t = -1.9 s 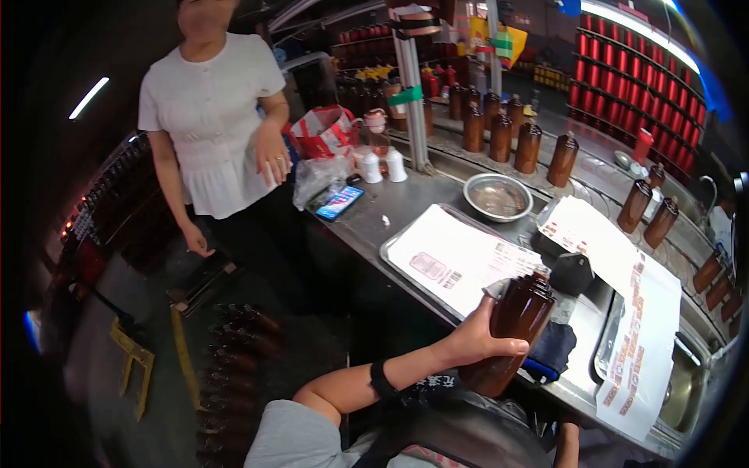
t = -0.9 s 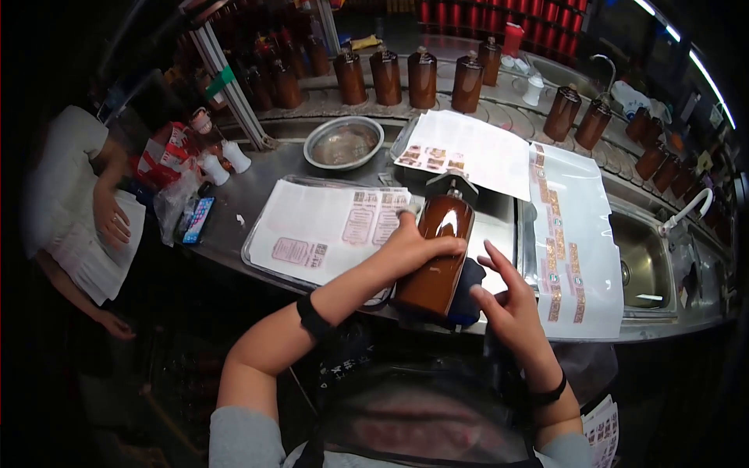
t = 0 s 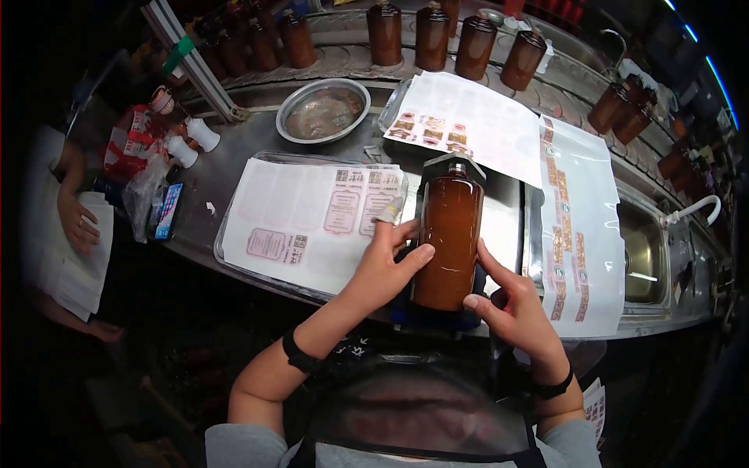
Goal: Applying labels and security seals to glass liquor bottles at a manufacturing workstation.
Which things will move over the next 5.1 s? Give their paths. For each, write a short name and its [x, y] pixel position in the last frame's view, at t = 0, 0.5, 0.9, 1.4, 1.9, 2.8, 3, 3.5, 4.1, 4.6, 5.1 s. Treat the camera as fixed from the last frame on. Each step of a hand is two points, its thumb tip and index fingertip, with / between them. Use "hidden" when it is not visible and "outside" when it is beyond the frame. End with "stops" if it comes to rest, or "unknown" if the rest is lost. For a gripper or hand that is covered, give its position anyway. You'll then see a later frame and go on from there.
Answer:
gold character decal with red emblem: [458, 140] [458, 140] [458, 140] [458, 140] [451, 131] [451, 125] [459, 115] [578, 154] [561, 176] [562, 153] [465, 221]
dark blue squeegee card: hidden hidden hidden [501, 178] [500, 179] [493, 160] [505, 151] [608, 188] [584, 195] [597, 203] [549, 257]
left hand: [429, 248]/[401, 197] [460, 266]/[420, 209] [422, 256]/[393, 213] [378, 244]/[358, 208] [379, 239]/[361, 206] [365, 246]/[352, 211] [364, 247]/[351, 211] [354, 245]/[343, 217] [356, 255]/[340, 220] [431, 249]/[408, 201] [431, 238]/[417, 197]
right hand: [468, 300]/[483, 241] [460, 303]/[472, 246] [518, 189]/[516, 175] [473, 144]/[466, 133] [473, 145]/[464, 136] [463, 129]/[462, 127] [478, 116]/[478, 116] [596, 153]/[596, 152] [573, 171]/[577, 173] [590, 153]/[594, 151] [502, 216]/[508, 211]

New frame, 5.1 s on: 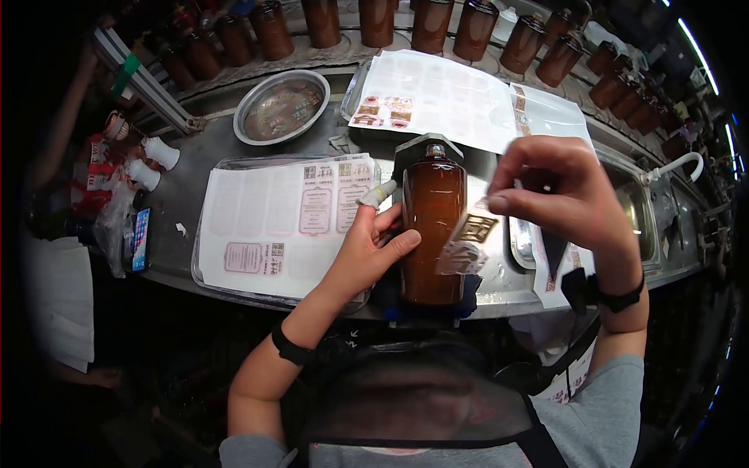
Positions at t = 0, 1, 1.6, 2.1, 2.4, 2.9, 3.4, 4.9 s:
gold character decal with red emblem: [470, 239] [443, 219] [443, 220] [441, 219] [440, 219] [439, 219] [438, 222] [437, 227]
dark blue squeegee card: [551, 243] [492, 240] [485, 233] [484, 234] [489, 237] [487, 248] [485, 244] [480, 241]
left hand: [415, 231]/[394, 186] [439, 240]/[400, 192] [436, 239]/[400, 194] [435, 240]/[399, 192] [425, 222]/[399, 187] [431, 220]/[404, 192] [430, 219]/[401, 187] [428, 189]/[404, 173]
right hand: [495, 203]/[500, 196] [445, 186]/[459, 169] [441, 178]/[460, 170] [441, 178]/[460, 170] [460, 175]/[458, 170] [447, 207]/[458, 169] [447, 195]/[458, 170] [444, 189]/[458, 176]

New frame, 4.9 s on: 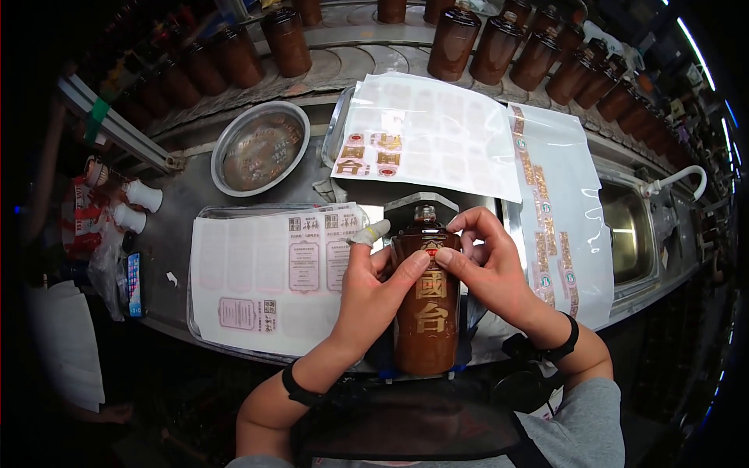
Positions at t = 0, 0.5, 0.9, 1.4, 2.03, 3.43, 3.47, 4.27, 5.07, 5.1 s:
gold character decal with red emblem: [431, 290] [431, 289] [432, 288] [430, 286] [431, 287] [431, 276] stops
left hand: [420, 254]/[395, 227] [421, 253]/[395, 227] [418, 247]/[394, 224] [413, 237]/[396, 222] [421, 235]/[400, 217] [417, 299]/[386, 257] stops
right hand: [438, 254]/[452, 233] [439, 251]/[452, 232] [440, 240]/[452, 231] [451, 234]/[451, 228] [439, 238]/[450, 228] [452, 289]/[462, 250] [451, 293]/[461, 253] stops

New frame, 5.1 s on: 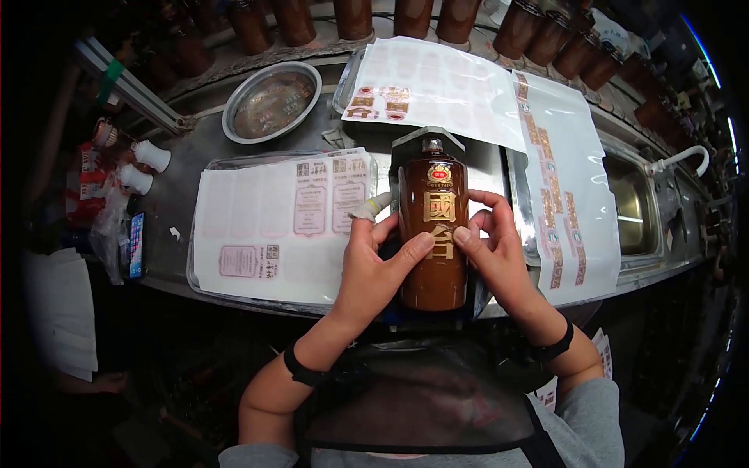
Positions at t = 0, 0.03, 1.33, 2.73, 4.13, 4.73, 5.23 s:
dark blue squeegee card: hidden hidden hidden hidden hidden [509, 199] [465, 162]
left hand: [425, 240]/[391, 195] [425, 240]/[391, 195] [432, 228]/[396, 191] [429, 183]/[405, 171] [435, 179]/[407, 170] [443, 191]/[407, 175] [434, 227]/[404, 197]
right hand: [454, 233]/[470, 193] [455, 232]/[470, 193] [454, 226]/[469, 193] [447, 189]/[461, 171] [449, 184]/[458, 168] [509, 164]/[495, 166] [460, 167]/[464, 139]

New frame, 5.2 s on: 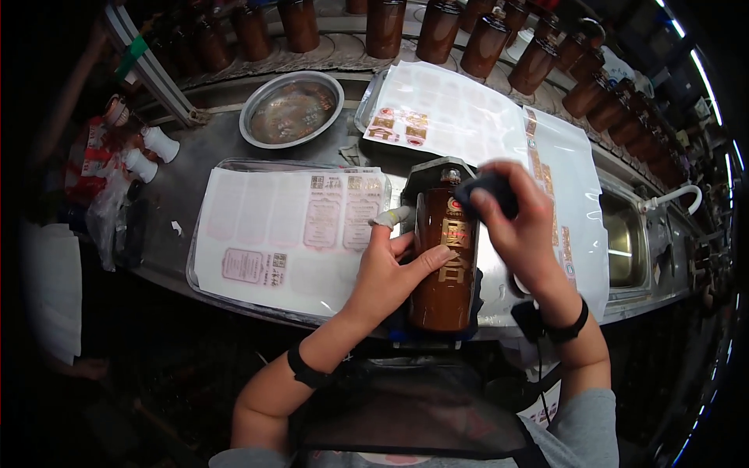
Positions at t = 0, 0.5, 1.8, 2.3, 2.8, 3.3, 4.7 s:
gold character decal with red emblem: [455, 241] [457, 238] [455, 236] [442, 233] stops
dark blue squeegee card: [482, 194] [486, 199] [453, 318] [497, 265] [497, 273] [491, 291] [490, 287]
left hand: [446, 252]/[416, 220] [442, 248]/[415, 224] [429, 260]/[403, 230] [436, 264]/[394, 224] [455, 290]/[454, 254] [443, 289]/[444, 255] [445, 218]/[443, 192]
right hand: [476, 198]/[484, 173] [480, 214]/[479, 193] [465, 309]/[464, 307] [491, 256]/[505, 249] [498, 264]/[509, 257] [488, 288]/[499, 276] [479, 283]/[495, 267]

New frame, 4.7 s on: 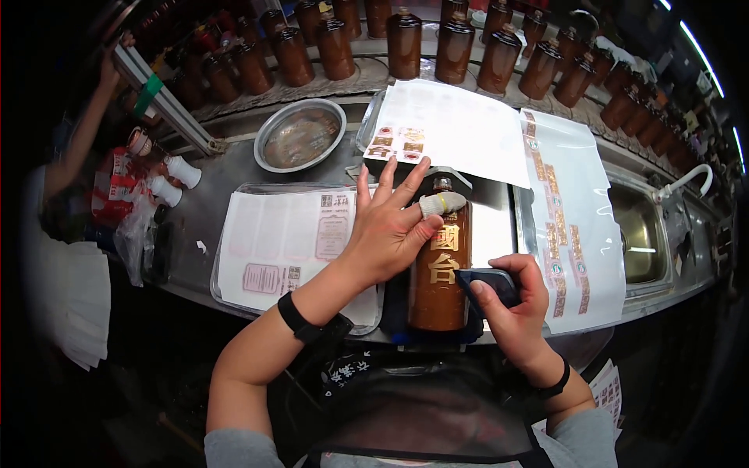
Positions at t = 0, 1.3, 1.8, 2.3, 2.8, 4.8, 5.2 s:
dark blue squeegee card: [487, 287] [452, 297] [503, 246] [565, 285] [596, 281] hidden hidden
left hand: [438, 224]/[438, 200] [430, 272]/[414, 234] [431, 277]/[413, 233] [417, 283]/[394, 240] [385, 280]/[376, 246] [382, 289]/[361, 259] [382, 264]/[363, 231]
right hand: [476, 283]/[491, 267] [464, 288]/[464, 284] [485, 256]/[497, 245] [566, 252]/[564, 260] [591, 259]/[590, 241] [630, 258]/[633, 259] [644, 210]/[646, 203]

